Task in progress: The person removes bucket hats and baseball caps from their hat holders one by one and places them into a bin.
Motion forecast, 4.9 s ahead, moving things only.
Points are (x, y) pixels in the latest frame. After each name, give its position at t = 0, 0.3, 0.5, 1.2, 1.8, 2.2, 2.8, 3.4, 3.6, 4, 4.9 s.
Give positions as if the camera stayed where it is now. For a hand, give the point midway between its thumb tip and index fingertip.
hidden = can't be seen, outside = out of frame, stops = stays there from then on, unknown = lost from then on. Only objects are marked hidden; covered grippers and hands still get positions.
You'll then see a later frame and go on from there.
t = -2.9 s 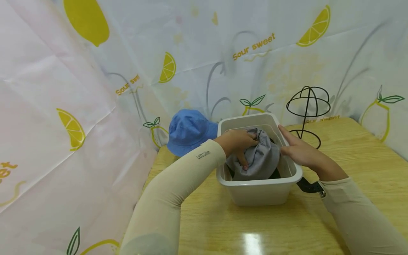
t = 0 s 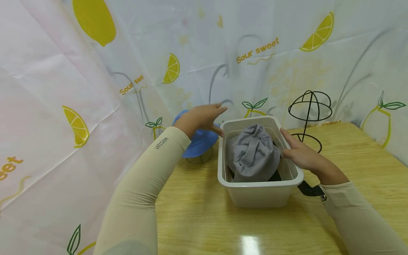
blue bucket hat: (198, 140) (198, 140) (198, 140) (198, 140) (194, 134) (194, 134) (195, 134) (194, 130) (193, 127) (191, 127) (189, 125)
left hand: (223, 121) (216, 118) (209, 116) (199, 113) (187, 119) (184, 117) (184, 114) (182, 108) (181, 106) (177, 106) (172, 103)

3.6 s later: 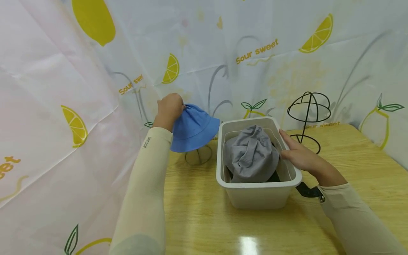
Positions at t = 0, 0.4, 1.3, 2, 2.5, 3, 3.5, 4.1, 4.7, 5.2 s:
blue bucket hat: (192, 128) (190, 128) (187, 126) (187, 132) (187, 120) (191, 112) (194, 107) (197, 102) (206, 97) (215, 96)
left hand: (180, 106) (177, 107) (171, 104) (169, 114) (174, 95) (178, 85) (182, 79) (183, 75) (190, 70) (196, 68)

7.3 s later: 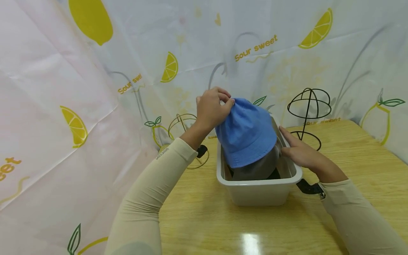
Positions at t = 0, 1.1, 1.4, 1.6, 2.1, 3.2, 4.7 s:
blue bucket hat: (247, 132) (250, 145) (251, 148) (252, 149) (253, 151) hidden (256, 158)
left hand: (229, 102) (240, 117) (245, 122) (248, 126) (252, 132) unknown

